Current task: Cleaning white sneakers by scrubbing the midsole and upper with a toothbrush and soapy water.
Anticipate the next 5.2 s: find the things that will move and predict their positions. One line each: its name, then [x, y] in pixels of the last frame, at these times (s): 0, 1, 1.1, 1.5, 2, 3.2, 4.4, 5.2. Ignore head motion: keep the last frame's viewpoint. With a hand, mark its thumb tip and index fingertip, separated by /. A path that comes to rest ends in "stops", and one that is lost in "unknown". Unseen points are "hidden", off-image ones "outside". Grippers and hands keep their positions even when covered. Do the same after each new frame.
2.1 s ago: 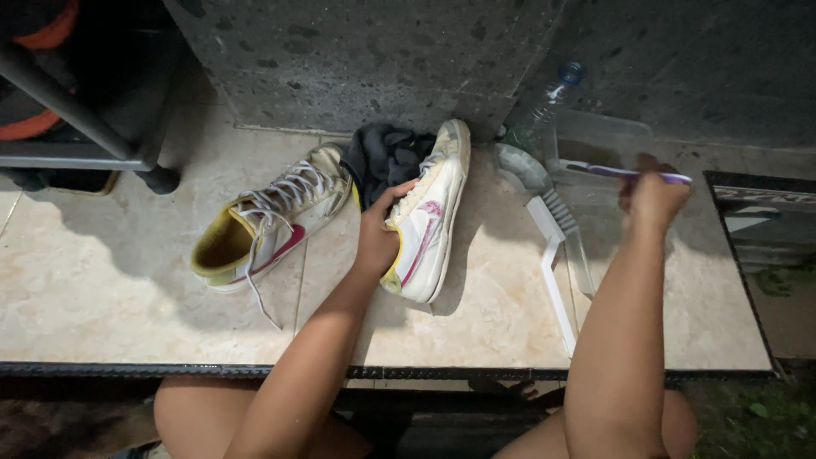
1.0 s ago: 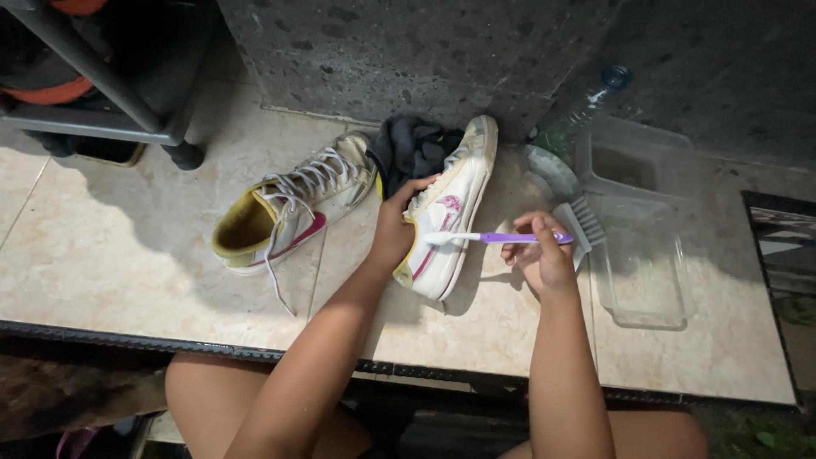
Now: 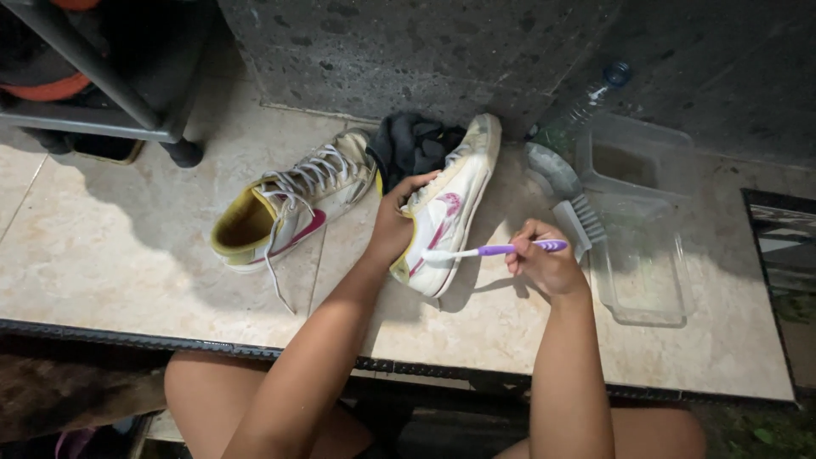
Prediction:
purple and white toothbrush: [495, 250] [518, 226] [512, 234] [516, 212] [502, 232] [538, 202] [534, 224] [509, 237]
left hand: [445, 209]/[433, 170] [428, 203]/[428, 168] [428, 202]/[428, 169] [427, 210]/[432, 176] [425, 210]/[433, 176] [420, 209]/[427, 176] [447, 218]/[434, 189] [412, 213]/[420, 186]
right hand: [517, 240]/[520, 243] [541, 223]/[543, 229] [535, 229]/[537, 236] [538, 212]/[532, 224] [525, 225]/[530, 230] [560, 210]/[564, 218] [539, 231]/[554, 230] [519, 240]/[527, 238]

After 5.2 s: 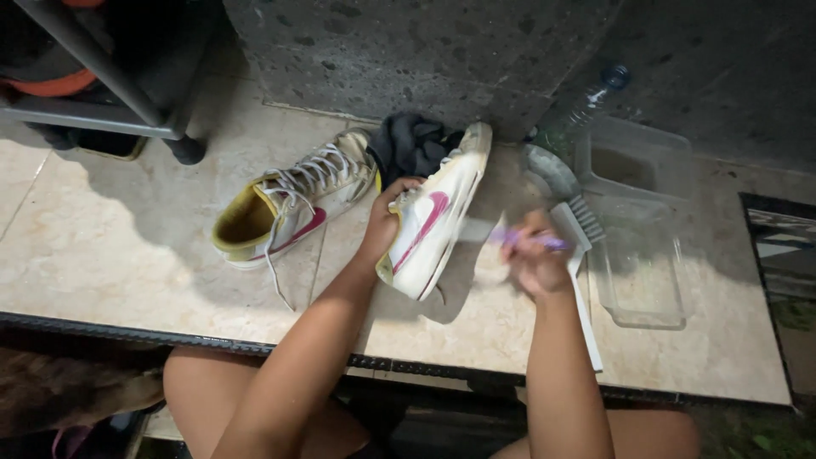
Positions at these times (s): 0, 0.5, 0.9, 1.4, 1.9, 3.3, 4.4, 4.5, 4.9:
purple and white toothbrush: [507, 237] [548, 199] [499, 241] [498, 250] [490, 257] [496, 260] [487, 263] [502, 248] [501, 249]
left hand: [412, 212]/[420, 186] [405, 212]/[416, 182] [416, 213]/[427, 188] [442, 211]/[425, 198] [440, 210]/[424, 198] [430, 202]/[416, 185] stops
right hand: [518, 240]/[525, 238] [566, 219]/[565, 218] [521, 242]/[528, 239] [518, 254]/[525, 249] [513, 259]/[523, 251] [508, 263]/[519, 253] [505, 260]/[513, 251] [523, 250]/[534, 247] [517, 250]/[527, 245]

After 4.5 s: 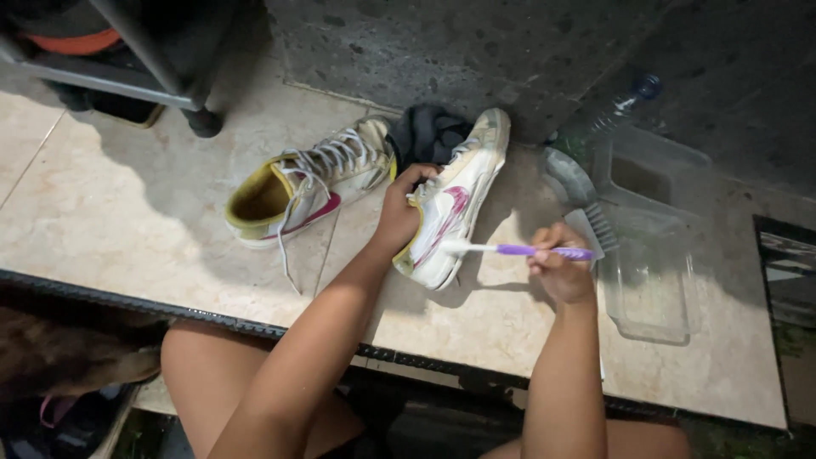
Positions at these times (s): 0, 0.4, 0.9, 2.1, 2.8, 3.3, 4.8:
white sneaker with pink swoosh: [454, 201] [449, 200] [447, 200] [447, 214] [442, 206] [445, 209] [438, 205]
purple and white toothbrush: [515, 250] [513, 251] [515, 242] [554, 211] [512, 253] [526, 242] [496, 255]
left hand: [448, 195]/[436, 176] [443, 194]/[433, 175] [442, 193]/[434, 176] [442, 202]/[441, 178] [434, 196]/[432, 177] [440, 198]/[436, 179] [425, 190]/[432, 173]
right hand: [536, 253]/[547, 252] [530, 254]/[540, 249] [536, 244]/[543, 242] [569, 223]/[576, 225] [534, 253]/[537, 248] [547, 245]/[550, 241] [519, 256]/[524, 252]

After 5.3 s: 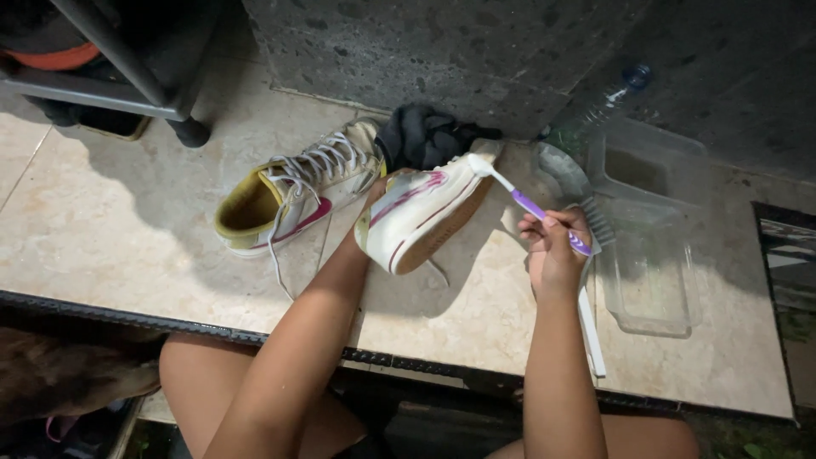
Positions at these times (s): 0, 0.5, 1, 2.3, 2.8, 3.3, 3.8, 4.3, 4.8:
white sneaker with pink swoosh: [425, 209] [425, 208] [424, 206] [446, 213] [440, 205] [439, 203] [445, 212] stops
purple and white toothbrush: [529, 205] [508, 223] [531, 217] [541, 219] [499, 248] [522, 206] [525, 215] [532, 209] [534, 199]
left hand: [403, 187]/[414, 172] [401, 171]/[413, 170] [405, 189]/[418, 172] [426, 215]/[436, 183] [417, 204]/[424, 174] [415, 210]/[421, 173] [421, 222]/[427, 183] [425, 219]/[427, 182] [424, 216]/[428, 182]
right hand: [547, 217]/[551, 216] [529, 229]/[534, 227] [550, 223]/[554, 226] [563, 232]/[569, 231] [523, 253]/[526, 247] [543, 219]/[545, 214] [544, 226]/[547, 227] [550, 225]/[554, 223] [555, 217]/[555, 208]

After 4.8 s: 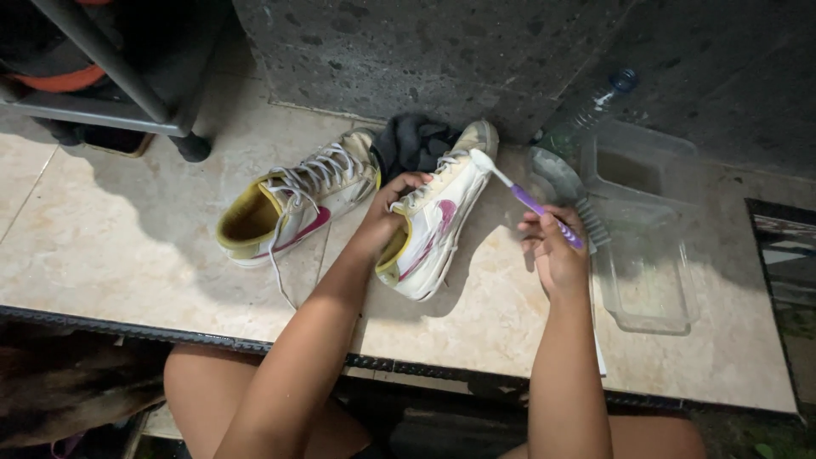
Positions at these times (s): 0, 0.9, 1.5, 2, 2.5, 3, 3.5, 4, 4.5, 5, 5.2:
purple and white toothbrush: [527, 199] [515, 212] [517, 213] [505, 218] [512, 214] [491, 230] [494, 223] [508, 206] [493, 219] [509, 211] [486, 238]
left hand: [418, 219]/[421, 186] [429, 208]/[417, 187] [431, 207]/[419, 188] [430, 208]/[419, 188] [429, 208]/[418, 186] [428, 207]/[417, 186] [430, 209]/[418, 185] [429, 209]/[416, 188] [412, 208]/[417, 186] [429, 209]/[420, 188] [429, 207]/[418, 187]
right hand: [547, 216]/[547, 208] [538, 218]/[539, 210] [536, 225]/[537, 218] [526, 232]/[526, 222] [533, 232]/[533, 221] [523, 239]/[521, 230] [523, 239]/[522, 230] [529, 228]/[531, 217] [521, 240]/[523, 230] [531, 229]/[532, 222] [510, 247]/[513, 240]

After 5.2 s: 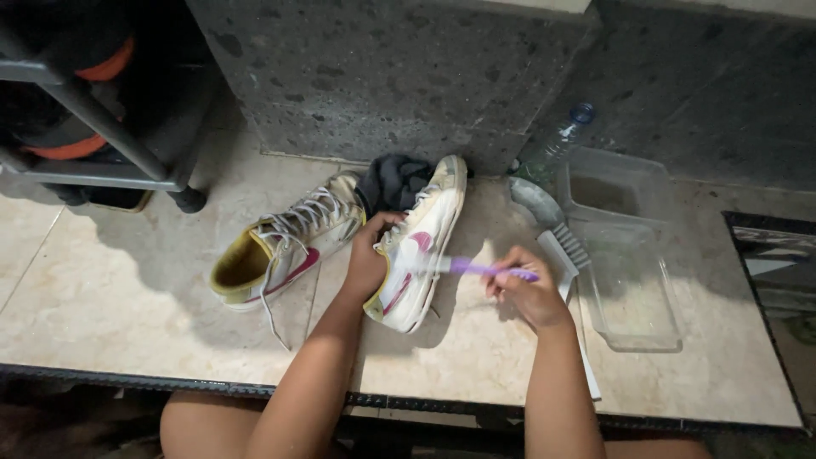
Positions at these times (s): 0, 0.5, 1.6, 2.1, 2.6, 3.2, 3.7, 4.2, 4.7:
purple and white toothbrush: [472, 268] [464, 279] [493, 236] [495, 237] [494, 236] [501, 227] [483, 260] [483, 242] [495, 243]
right hand: [495, 276]/[499, 269] [494, 285]/[496, 277] [513, 252]/[514, 244] [512, 254]/[514, 244] [513, 251]/[515, 244] [520, 247]/[523, 242] [508, 267]/[512, 262] [506, 259]/[505, 251] [517, 258]/[518, 248]

